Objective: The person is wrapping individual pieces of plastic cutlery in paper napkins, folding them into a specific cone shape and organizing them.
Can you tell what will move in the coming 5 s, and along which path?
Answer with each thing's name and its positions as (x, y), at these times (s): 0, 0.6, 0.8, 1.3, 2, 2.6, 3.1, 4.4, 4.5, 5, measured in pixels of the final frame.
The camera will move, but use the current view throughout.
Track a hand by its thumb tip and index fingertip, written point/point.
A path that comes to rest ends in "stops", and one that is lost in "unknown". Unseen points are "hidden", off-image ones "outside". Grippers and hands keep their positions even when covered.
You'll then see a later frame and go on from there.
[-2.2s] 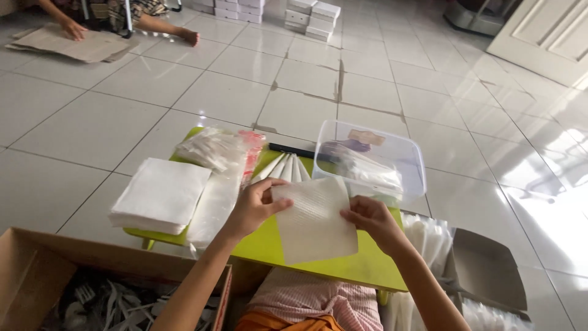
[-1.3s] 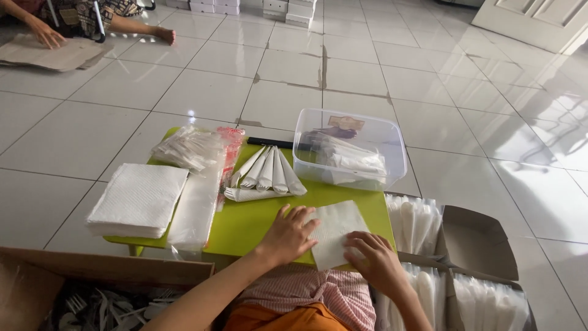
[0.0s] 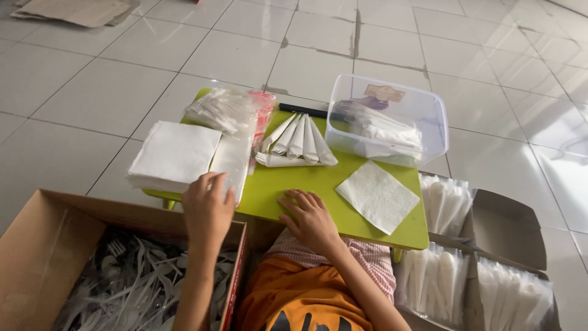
napkin-wrapped cutlery cone: (285, 161) (285, 161) (285, 161) (276, 168) (271, 171) (295, 212) (311, 240) (425, 247) (420, 236) (391, 228)
clear plastic sleeve: hidden hidden hidden (222, 183) (220, 180) (218, 216) (265, 233) (352, 248) (352, 249) (357, 273)
left hand: (231, 191)/(227, 177) (210, 212)/(199, 195) (205, 209)/(196, 200) (221, 217)/(218, 206) (209, 221)/(208, 201) (205, 219)/(199, 210) (248, 228)/(238, 233) (358, 246)/(358, 239) (359, 247)/(358, 238) (352, 253)/(357, 254)
right hand: (278, 217)/(279, 201) (302, 171)/(297, 159) (297, 166)/(290, 158) (293, 173)/(288, 166) (289, 179)/(285, 163) (316, 219)/(306, 203) (330, 242)/(323, 227) (387, 253)/(396, 242) (383, 249)/(392, 236) (370, 250)/(366, 235)

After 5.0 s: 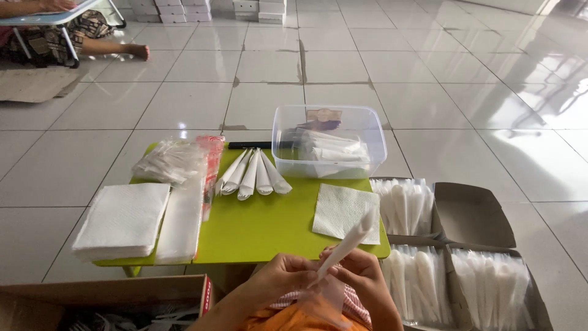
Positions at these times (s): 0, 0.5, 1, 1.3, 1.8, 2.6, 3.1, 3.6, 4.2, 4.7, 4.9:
napkin-wrapped cutlery cone: (348, 244) (348, 244) (322, 249) (311, 261) (300, 283) (307, 266) (330, 214) (311, 140) (308, 146) hidden hidden
clear plastic sleeve: (322, 299) (314, 292) (322, 286) (315, 289) (304, 289) (312, 263) (332, 211) (311, 140) (308, 146) hidden hidden
left hand: (314, 279)/(321, 277) (316, 272)/(319, 263) (321, 274)/(322, 265) (314, 271)/(316, 261) (307, 264)/(309, 247) (289, 241)/(296, 223) (298, 198)/(337, 163) (290, 131)/(288, 129) (275, 140)/(273, 146) (274, 146)/(269, 144) (239, 175)/(233, 171)
right hand: (330, 272)/(325, 257) (364, 243)/(380, 213) (331, 239)/(335, 230) (318, 248)/(321, 236) (308, 284)/(310, 257) (330, 284)/(340, 275) (354, 232)/(355, 224) (338, 123)/(336, 119) (338, 161)/(343, 154) (301, 131)/(301, 129) (255, 151)/(245, 140)

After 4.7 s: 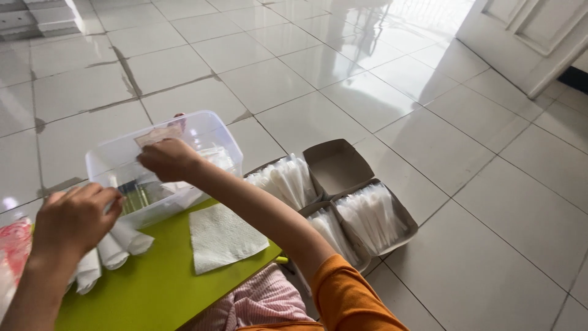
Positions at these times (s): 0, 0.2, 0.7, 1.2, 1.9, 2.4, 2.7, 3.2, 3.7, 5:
napkin-wrapped cutlery cone: (133, 239) (133, 239) (133, 239) (133, 239) (133, 239) (133, 239) (133, 239) (133, 239) (119, 231) (171, 263)
left hand: (115, 199)/(107, 199) (69, 266)/(57, 265) outside outside outside outside outside outside (185, 327)/(190, 300) outside/(172, 315)
right hand: (150, 162)/(149, 159) (87, 218)/(60, 213) outside outside outside outside outside outside (126, 221)/(99, 228) (153, 248)/(141, 252)

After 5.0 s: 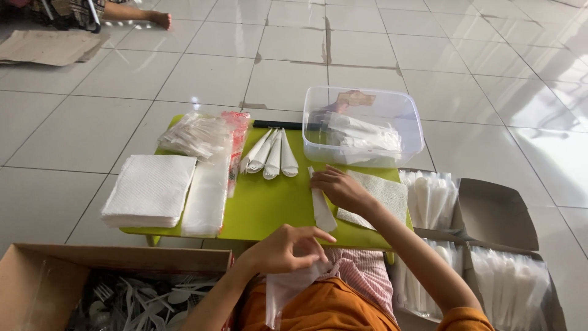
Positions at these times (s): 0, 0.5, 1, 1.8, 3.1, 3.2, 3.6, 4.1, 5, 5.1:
napkin-wrapped cutlery cone: (322, 205) (318, 227) (307, 272) (383, 223) (362, 211) (364, 210) (348, 190) (332, 195) (293, 226) (289, 237)
clear plastic sleeve: (287, 288) (285, 274) (286, 219) (299, 233) (286, 253) (289, 255) (299, 240) (290, 248) (291, 239) (290, 246)
left hand: (311, 261)/(333, 240) (302, 232)/(310, 218) (287, 210)/(291, 201) (309, 222)/(306, 213) (316, 230)/(315, 218) (317, 228)/(314, 221) (309, 226)/(310, 223) (306, 224)/(307, 219) (307, 223)/(309, 213) (305, 218)/(306, 205)
right hand: (319, 186)/(310, 184) (325, 207)/(316, 201) (316, 252)/(308, 232) (334, 224)/(335, 215) (317, 227)/(318, 218) (319, 227)/(317, 219) (321, 214)/(318, 203) (333, 205)/(333, 198) (307, 210)/(308, 200) (302, 214)/(298, 219)

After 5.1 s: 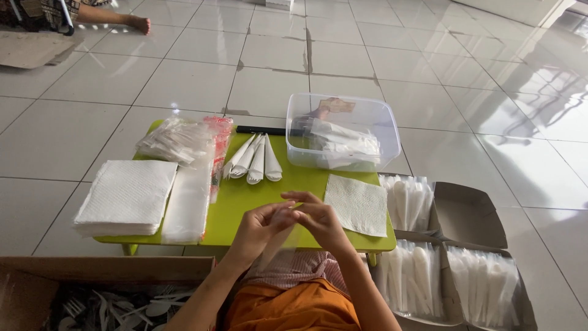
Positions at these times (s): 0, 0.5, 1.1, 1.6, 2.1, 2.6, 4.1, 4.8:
napkin-wrapped cutlery cone: (277, 237) (307, 217) (348, 123) (348, 140) hidden hidden hidden hidden
napkin-wrapped cutlery cone: (272, 161) (272, 161) (272, 161) (272, 161) hidden hidden (276, 239) (293, 265)
clear plastic sleeve: (277, 246) (307, 217) (348, 123) (348, 140) hidden hidden hidden hidden
left hand: (292, 218)/(293, 205) (284, 164)/(280, 156) (332, 111)/(330, 108) (338, 125)/(334, 126) (312, 96)/(319, 89) (175, 185)/(176, 173) (183, 232)/(176, 226) (195, 229)/(192, 222)
right hand: (290, 214)/(286, 219) (332, 233)/(327, 224) (395, 114)/(394, 106) (372, 131)/(370, 130) (333, 151)/(345, 140) (249, 147)/(244, 132) (284, 228)/(276, 211) (290, 243)/(287, 231)

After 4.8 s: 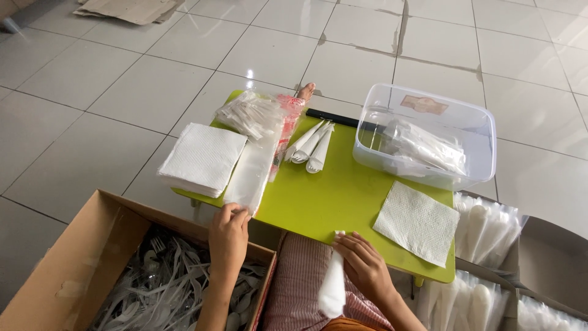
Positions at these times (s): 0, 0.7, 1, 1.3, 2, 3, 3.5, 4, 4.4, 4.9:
napkin-wrapped cutlery cone: (334, 280) (383, 242) (383, 239) (379, 247) (410, 225) (382, 205) (383, 203) (381, 203) (384, 198) (376, 203)
clear plastic sleeve: (246, 182) (284, 258) (316, 272) (317, 273) (330, 248) (315, 252) (313, 252) stops
left hand: (247, 219)/(246, 212) (279, 268)/(277, 259) (310, 269)/(310, 247) (314, 269)/(312, 248) (332, 232)/(332, 227) (319, 233)/(320, 228) (319, 233)/(318, 222) (318, 233)/(314, 216) (322, 236)/(316, 218) (323, 237)/(318, 219)
right hand: (335, 257)/(334, 244) (349, 248)/(348, 241) (349, 247)/(349, 238) (348, 247)/(350, 240) (370, 235)/(367, 226) (341, 219)/(340, 211) (342, 221)/(341, 211) (340, 223)/(341, 213) (346, 216)/(349, 207) (336, 220)/(341, 211)

